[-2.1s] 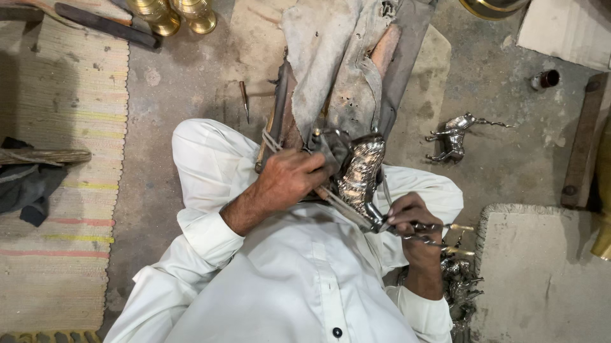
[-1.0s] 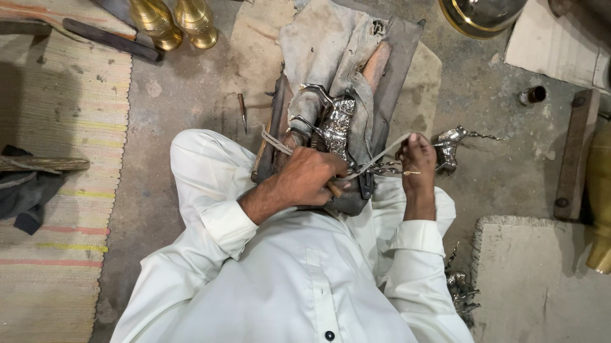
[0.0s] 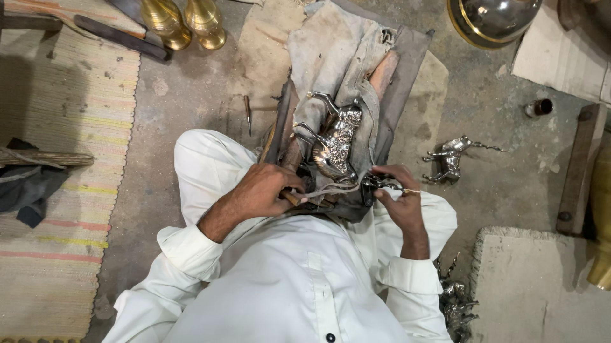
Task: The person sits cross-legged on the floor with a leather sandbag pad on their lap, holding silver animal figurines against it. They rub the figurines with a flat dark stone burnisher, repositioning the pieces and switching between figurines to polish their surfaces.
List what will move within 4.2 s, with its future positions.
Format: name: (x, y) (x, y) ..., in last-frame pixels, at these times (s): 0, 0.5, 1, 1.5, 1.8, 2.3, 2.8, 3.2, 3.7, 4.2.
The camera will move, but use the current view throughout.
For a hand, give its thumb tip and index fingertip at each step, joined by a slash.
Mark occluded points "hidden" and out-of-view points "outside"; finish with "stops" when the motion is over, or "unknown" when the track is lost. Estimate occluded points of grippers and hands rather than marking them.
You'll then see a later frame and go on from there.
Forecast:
grey tying cord: (329, 190) (340, 198) (298, 145) (316, 103) (317, 133) (304, 95) (304, 102) stops
small brown-handled chisel: (290, 197) (306, 220) (262, 115) (311, 66) (321, 100) (277, 94) (277, 103) (275, 102) (273, 101) (271, 99)
left hand: (292, 202)/(297, 193) (306, 223)/(310, 217) (276, 119)/(261, 119) (334, 76)/(309, 85) (324, 100)/(314, 90) (295, 98)/(288, 88) (285, 104)/(287, 80) (286, 136)/(284, 131) (297, 79)/(295, 74) (284, 95)/(287, 79)
right hand: (373, 191)/(377, 170) (386, 179)/(371, 169) (378, 177)/(367, 175) (376, 176)/(366, 175) (375, 177)/(365, 176) (374, 178)/(366, 172) (375, 181)/(368, 174) (374, 184)/(366, 175) (374, 184)/(367, 176) (367, 190)/(367, 176)

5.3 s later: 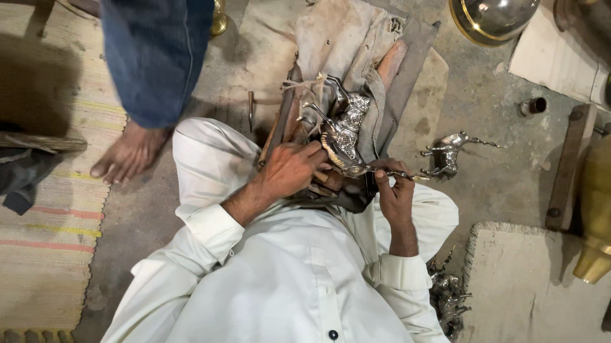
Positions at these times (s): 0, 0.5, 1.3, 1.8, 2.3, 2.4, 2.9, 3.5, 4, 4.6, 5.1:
small brown-handled chisel: (329, 170) (300, 141) (291, 108) (291, 135) (243, 98) hidden hidden hidden hidden (244, 118) (244, 118)
small brown-handled chisel: (251, 110) (251, 110) (251, 110) (251, 110) (251, 110) (251, 110) (251, 110) (235, 82) (259, 93) (307, 108) (337, 124)
left hand: (319, 169)/(317, 160) (286, 145)/(295, 132) (284, 114)/(291, 100) (301, 136)/(292, 124) (258, 93)/(252, 78) (255, 97)/(255, 85) (253, 107)/(249, 93) (240, 75)/(236, 74) (265, 115)/(261, 96) (316, 132)/(315, 110) (337, 138)/(341, 117)
right hand: (376, 168)/(374, 165) (367, 174)/(368, 171) (363, 176)/(365, 170) (362, 178)/(366, 171) (378, 185)/(381, 164) (400, 190)/(392, 163) (430, 188)/(421, 173) (431, 233)/(433, 232) (458, 196)/(462, 192) (371, 147)/(360, 144) (447, 142)/(446, 131)

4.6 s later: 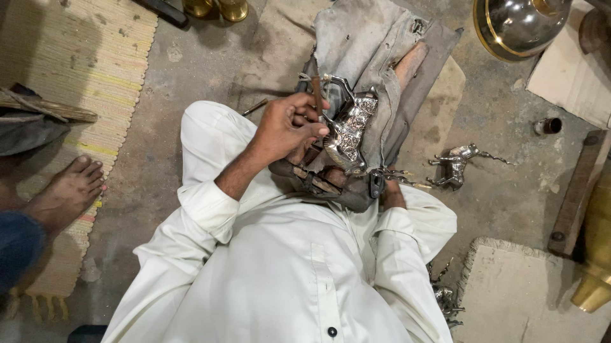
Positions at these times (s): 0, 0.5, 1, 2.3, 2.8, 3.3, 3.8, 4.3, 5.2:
small brown-handled chisel: (318, 98) (349, 118) (355, 121) (352, 122) (351, 127) (346, 129) (343, 132) (342, 132) (339, 137)
long flat dark striking bar: hidden (475, 150) (446, 120) (460, 109) (458, 106) (458, 125) (461, 128) (460, 124) (458, 130)
left hand: (325, 129)/(326, 106) (345, 137)/(351, 116) (343, 137)/(353, 120) (346, 141)/(350, 125) (345, 143)/(347, 125) (342, 145)/(343, 128) (342, 146)/(342, 128) (347, 147)/(343, 132) (345, 151)/(341, 135)
right hand: (378, 150)/(368, 147) (456, 153)/(456, 142) (457, 140)/(454, 105) (465, 126)/(475, 105) (461, 127)/(471, 101) (466, 128)/(464, 113) (475, 133)/(467, 111) (477, 139)/(468, 116) (473, 134)/(468, 118)

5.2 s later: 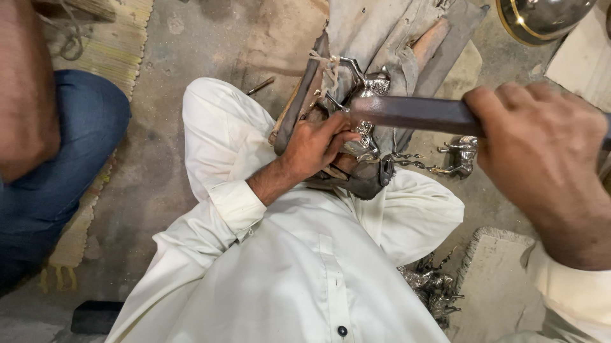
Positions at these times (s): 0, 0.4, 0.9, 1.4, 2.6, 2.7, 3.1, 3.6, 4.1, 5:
small brown-handled chisel: (349, 120) (346, 113) (351, 120) hidden hidden (358, 129) hidden hidden hidden (362, 122)
long flat dark striking bar: (475, 117) (476, 110) (477, 116) (474, 131) (473, 140) (482, 134) (475, 141) (480, 147) (478, 158) (469, 154)
left hand: (354, 135)/(350, 118) (355, 137)/(348, 121) (353, 138)/(351, 123) (356, 142)/(354, 125) (355, 149)/(353, 129) (359, 145)/(355, 127) (360, 147)/(358, 132) (356, 150)/(357, 133) (358, 150)/(362, 131) (366, 139)/(360, 116)
right hand: (491, 122)/(487, 104) (489, 127)/(490, 101) (487, 122)/(491, 109) (492, 127)/(494, 120) (500, 148)/(498, 131) (497, 147)/(494, 132) (500, 155)/(502, 136) (499, 156)/(495, 146) (499, 161)/(493, 155) (474, 176)/(476, 142)

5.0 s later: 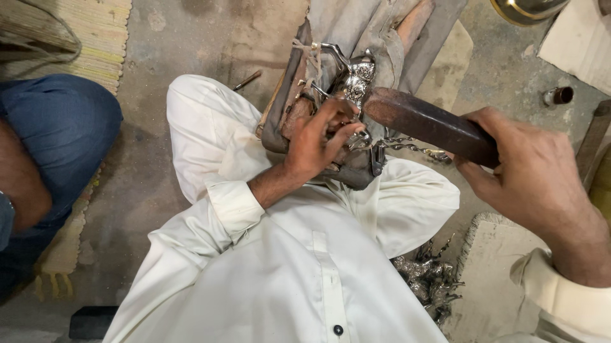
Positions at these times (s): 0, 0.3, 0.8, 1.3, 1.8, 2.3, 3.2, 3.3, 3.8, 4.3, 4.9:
small brown-handled chisel: (353, 111) (354, 105) hidden hidden hidden hidden hidden hidden (352, 132) (368, 110) (372, 117)
long flat dark striking bar: (463, 138) (471, 126) (473, 110) (477, 115) (481, 119) (482, 125) (481, 139) (474, 143) (482, 144) (489, 124) (487, 120)
left hand: (358, 128)/(350, 106) (366, 127)/(356, 109) (367, 131)/(354, 117) (365, 133)/(360, 115) (359, 136)/(361, 116) (351, 144)/(358, 124) (354, 146)/(360, 128) (353, 148)/(359, 128) (348, 137)/(352, 121) (369, 130)/(364, 108) (358, 139)/(367, 112)
right hand: (468, 160)/(469, 125) (468, 143)/(472, 111) (494, 117)/(489, 93) (496, 129)/(496, 100) (497, 128)/(505, 107) (491, 129)/(500, 114) (498, 143)/(504, 130) (501, 152)/(499, 138) (504, 151)/(504, 144) (487, 123)/(497, 112) (499, 124)/(509, 118)

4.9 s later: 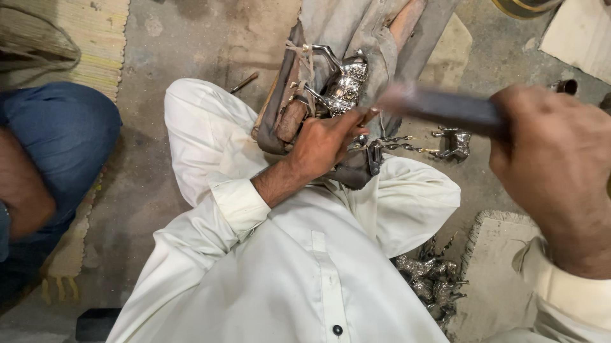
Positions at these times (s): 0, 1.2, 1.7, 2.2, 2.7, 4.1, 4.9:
small brown-handled chisel: (369, 115) (370, 129) (342, 86) (355, 96) (356, 96) (340, 98) (337, 104)
long flat dark striking bar: (485, 115) (494, 134) (464, 132) (487, 95) (480, 99) (462, 83) (462, 87)
left hand: (356, 138)/(364, 111) (346, 144)/(363, 123) (343, 110)/(344, 87) (341, 116)/(348, 97) (347, 118)/(345, 99) (343, 119)/(342, 100) (347, 122)/(338, 107)
right hand: (497, 119)/(507, 113) (494, 137)/(504, 127) (473, 154)/(476, 125) (478, 111)/(492, 91) (488, 117)/(487, 89) (466, 91)/(472, 70) (467, 92)/(460, 68)

